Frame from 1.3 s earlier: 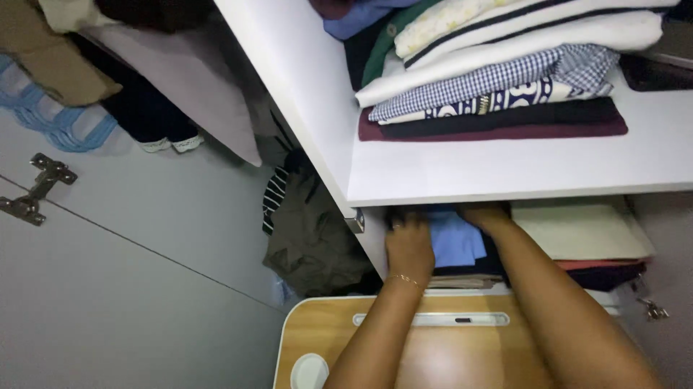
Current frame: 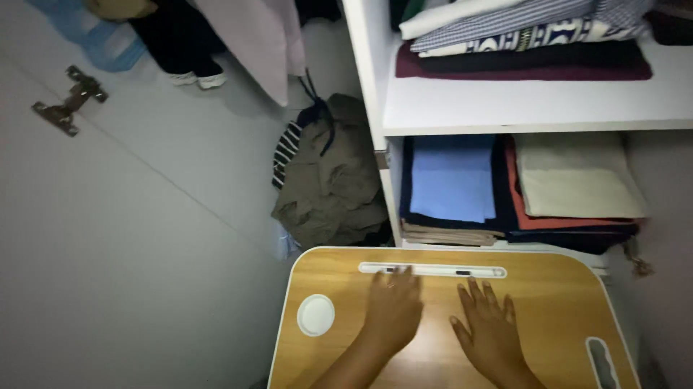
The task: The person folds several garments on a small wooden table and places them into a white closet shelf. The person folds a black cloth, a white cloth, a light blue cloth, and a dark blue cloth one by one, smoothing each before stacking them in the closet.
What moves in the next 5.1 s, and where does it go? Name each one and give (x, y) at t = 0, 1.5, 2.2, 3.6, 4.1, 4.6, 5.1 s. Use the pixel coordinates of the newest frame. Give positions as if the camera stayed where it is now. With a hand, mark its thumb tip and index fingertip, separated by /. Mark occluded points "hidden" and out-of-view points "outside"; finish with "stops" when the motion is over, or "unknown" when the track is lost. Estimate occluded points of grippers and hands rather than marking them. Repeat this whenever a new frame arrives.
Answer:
royal blue garment: hidden outside outside (364, 353) (436, 297) (433, 322) (433, 324)
left hand: (420, 302)/(418, 277) outside outside (340, 352)/(332, 313) (315, 264)/(299, 266) (343, 367)/(345, 353) (392, 311)/(387, 285)
right hand: (452, 319)/(460, 287) outside outside (407, 313)/(399, 306) (540, 236)/(537, 210) (537, 368)/(526, 342) (487, 287)/(515, 266)

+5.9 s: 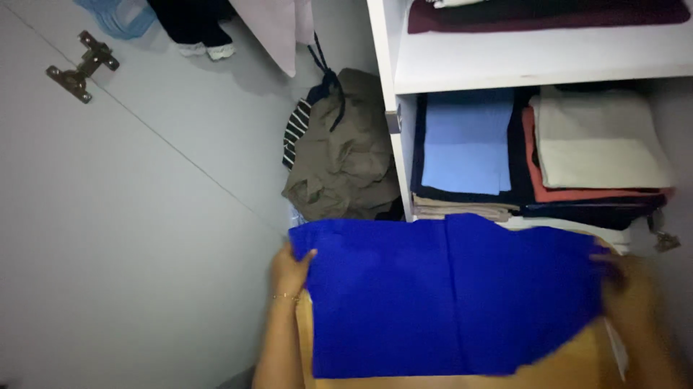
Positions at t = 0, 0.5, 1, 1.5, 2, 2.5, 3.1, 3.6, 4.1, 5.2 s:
royal blue garment: (449, 296) (460, 298) (454, 312) (434, 308) (446, 306) (447, 310) (455, 311) (448, 303) stops
left hand: (315, 250)/(304, 242) (387, 287)/(369, 252) (349, 299)/(331, 264) (335, 304)/(314, 271) (337, 305)/(316, 274) (363, 306)/(338, 278) (395, 311)/(370, 277) (339, 281)/(322, 250) (340, 279)/(335, 257) (388, 271)/(377, 241)
right hand: (610, 278)/(593, 257) (512, 283)/(520, 254) (501, 313)/(514, 278) (455, 302)/(467, 267) (509, 290)/(524, 257) (539, 287)/(553, 252) (456, 301)/(455, 271) (470, 307)/(468, 274) (502, 253)/(522, 229) (433, 311)/(438, 274)

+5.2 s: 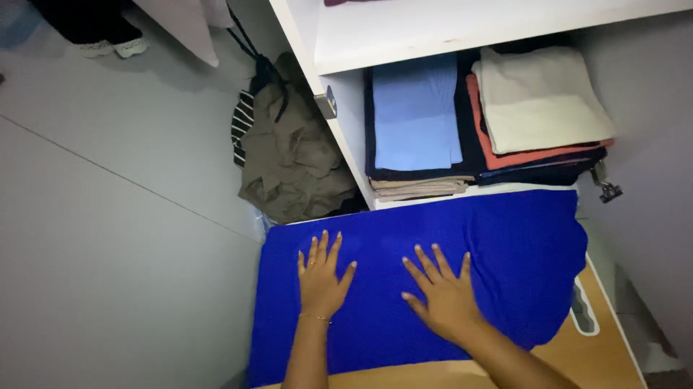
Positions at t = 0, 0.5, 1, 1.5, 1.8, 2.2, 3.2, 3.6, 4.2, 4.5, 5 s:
royal blue garment: (417, 283) (418, 284) (419, 283) (412, 287) (410, 287) (434, 290) (365, 302) (414, 294) stops
left hand: (354, 263)/(340, 234) (351, 264)/(338, 237) (350, 266)/(337, 240) (361, 269)/(343, 243) (384, 269)/(357, 242) (412, 258)/(403, 234) (332, 284)/(308, 259) (378, 282)/(344, 249) (331, 241)/(323, 252) (312, 243)/(302, 240) (409, 295)/(389, 258)
right hand: (403, 296)/(403, 259) (497, 264)/(506, 233) (540, 263)/(542, 231) (553, 252)/(557, 232) (571, 227)/(573, 216) (570, 210)/(580, 192) (444, 295)/(423, 262) (432, 334)/(426, 302) (441, 357)/(423, 332) (395, 380)/(389, 343) (432, 262)/(429, 234)

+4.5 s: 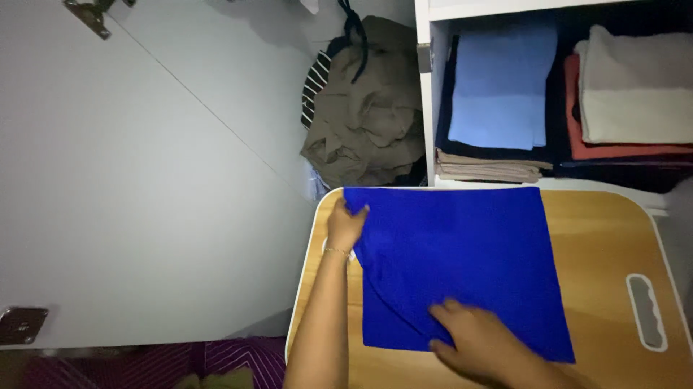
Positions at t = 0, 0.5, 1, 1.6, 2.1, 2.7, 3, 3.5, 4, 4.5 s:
royal blue garment: (457, 270) (462, 269) (476, 272) (427, 264) (435, 274) (429, 284) (420, 300) (460, 300) (481, 289) (477, 291)
left hand: (367, 205)/(357, 202) (463, 267)/(447, 230) (401, 258)/(383, 228) (499, 273)/(493, 235) (510, 317)/(524, 277) (429, 353)/(459, 306) (396, 375)/(437, 333) (443, 317)/(459, 281) (442, 256)/(446, 223) (389, 317)/(412, 281)
right hand: (432, 346)/(430, 312) (489, 243)/(489, 216) (550, 241)/(564, 210) (493, 236)/(485, 207) (515, 222)/(527, 207) (534, 330)/(517, 279) (409, 264)/(397, 232) (484, 278)/(490, 241) (512, 249)/(513, 220) (563, 343)/(547, 294)

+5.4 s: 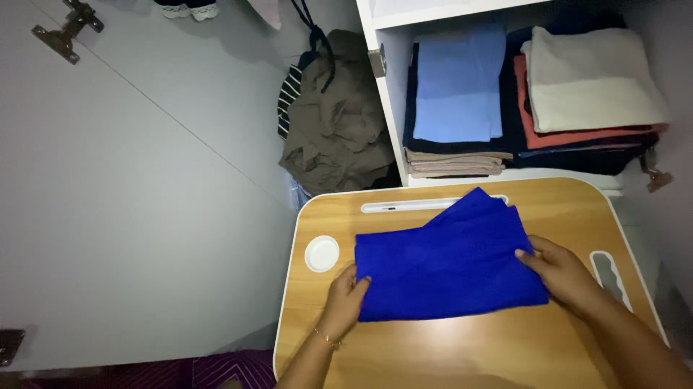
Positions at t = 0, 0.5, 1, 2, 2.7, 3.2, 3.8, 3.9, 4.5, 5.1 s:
royal blue garment: (449, 265) (449, 268) (446, 261) (472, 221) (465, 237) (468, 247) (494, 182) (485, 149) (456, 123) (463, 114)
left hand: (368, 277)/(375, 269) (368, 283)/(352, 285) (418, 281)/(416, 246) (363, 271)/(390, 246) (434, 239)/(432, 211) (435, 237)/(413, 213) (435, 201)/(423, 200) (441, 169)/(430, 166) (436, 106)/(436, 108) (432, 97)/(430, 102)
right hand: (517, 252)/(506, 243) (515, 244)/(513, 235) (439, 263)/(435, 229) (549, 218)/(538, 213) (477, 241)/(477, 211) (532, 250)/(546, 238) (560, 152)/(562, 128) (546, 115)/(555, 88) (454, 101)/(467, 112) (492, 138)/(481, 129)

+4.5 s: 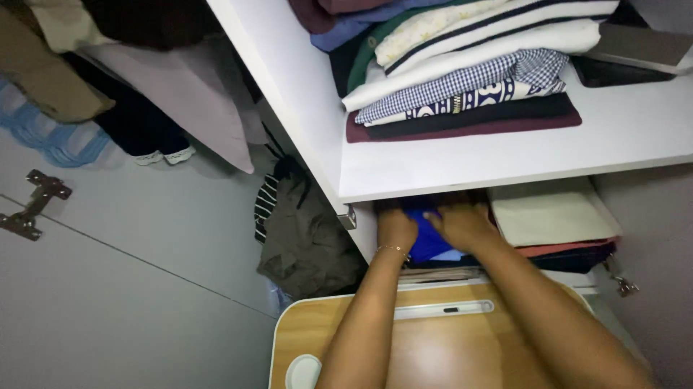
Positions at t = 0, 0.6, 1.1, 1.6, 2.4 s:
left hand: (408, 213)/(409, 213) (404, 209)/(402, 212) (410, 203)/(408, 205) (426, 209)/(422, 210) (434, 271)/(405, 234)
right hand: (425, 214)/(438, 219) (466, 248)/(454, 240) (454, 220)/(474, 214) (449, 224)/(469, 203) (441, 240)/(437, 214)

